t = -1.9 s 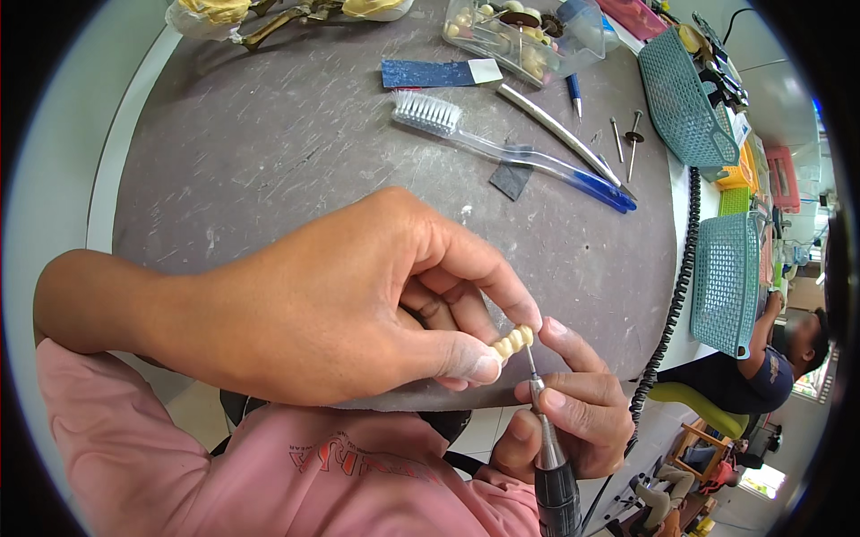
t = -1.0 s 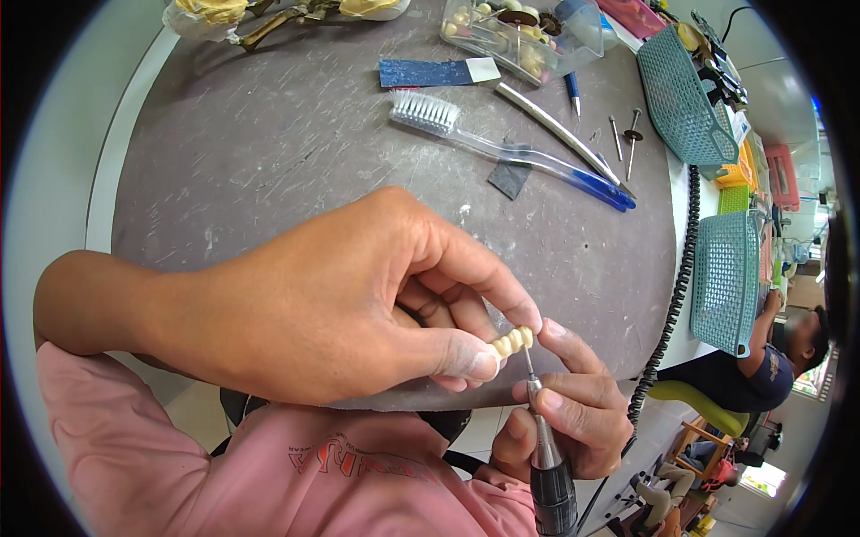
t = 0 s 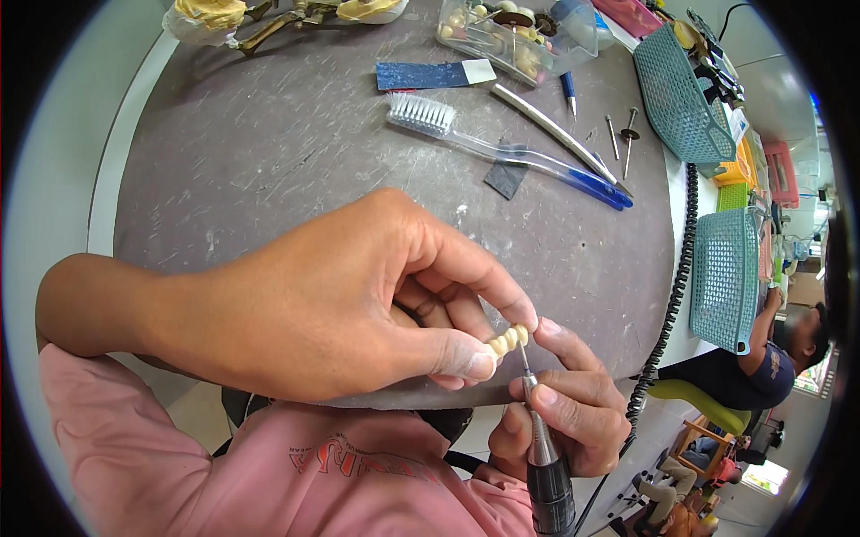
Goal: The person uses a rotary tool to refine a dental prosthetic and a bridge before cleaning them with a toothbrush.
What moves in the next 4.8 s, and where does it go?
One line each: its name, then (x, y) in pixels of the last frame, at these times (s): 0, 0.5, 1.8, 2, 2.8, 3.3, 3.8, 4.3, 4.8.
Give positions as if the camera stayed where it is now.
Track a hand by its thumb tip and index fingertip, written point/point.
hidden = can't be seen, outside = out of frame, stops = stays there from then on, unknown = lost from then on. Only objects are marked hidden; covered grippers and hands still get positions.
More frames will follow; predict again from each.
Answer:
right hand: (482, 409)/(535, 387) (487, 412)/(537, 388) (483, 410)/(548, 386) (480, 407)/(542, 383) (475, 413)/(526, 384) (474, 411)/(532, 380) (494, 426)/(545, 398) (471, 413)/(527, 382) (472, 410)/(537, 385)

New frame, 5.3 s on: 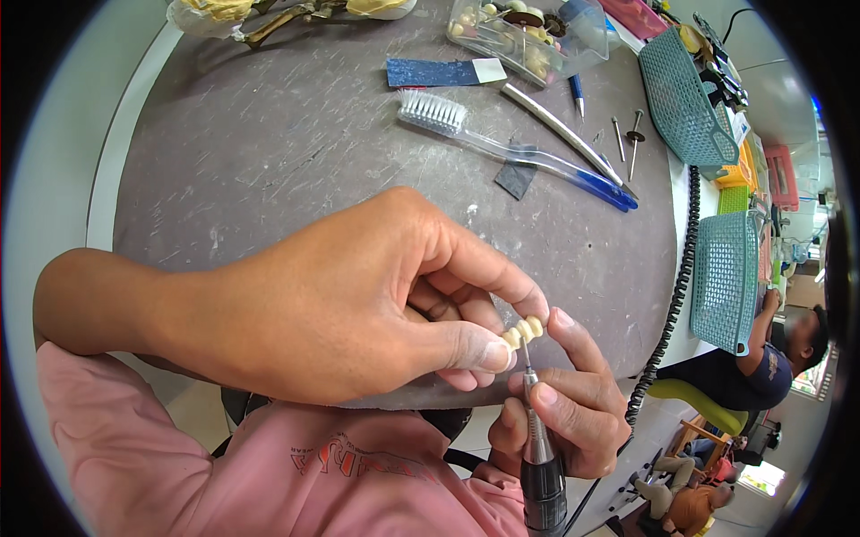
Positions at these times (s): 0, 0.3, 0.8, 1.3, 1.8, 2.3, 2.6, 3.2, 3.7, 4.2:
right hand: (486, 406)/(531, 381) (494, 417)/(549, 386) (478, 397)/(542, 375) (478, 401)/(541, 380) (481, 402)/(546, 380) (476, 404)/(541, 380) (482, 406)/(549, 386) (480, 404)/(543, 380) stops

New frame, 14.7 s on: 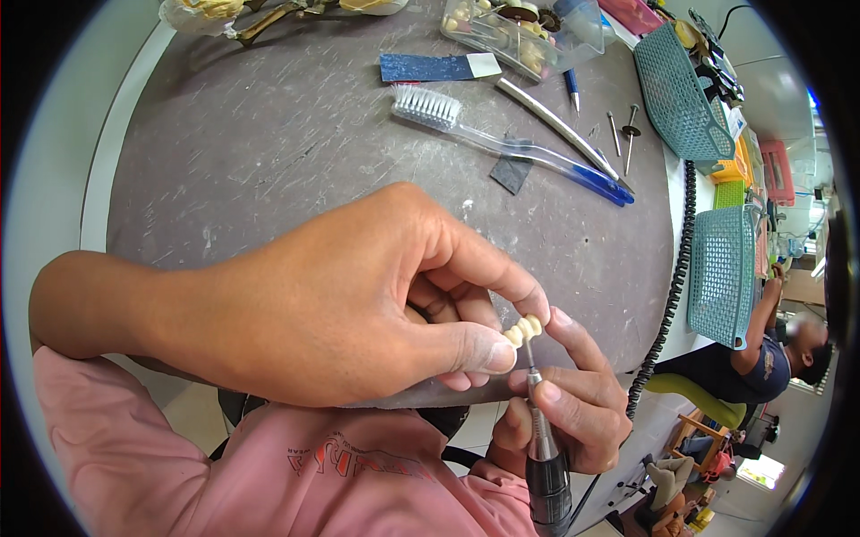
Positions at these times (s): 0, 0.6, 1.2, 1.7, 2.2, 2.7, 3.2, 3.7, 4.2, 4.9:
right hand: (480, 410)/(536, 377) (484, 405)/(543, 373) (485, 405)/(544, 373) (476, 412)/(536, 378) (477, 407)/(535, 376) (494, 418)/(547, 386) (488, 414)/(532, 388) (494, 424)/(537, 390) (483, 415)/(524, 388) (481, 413)/(523, 387)

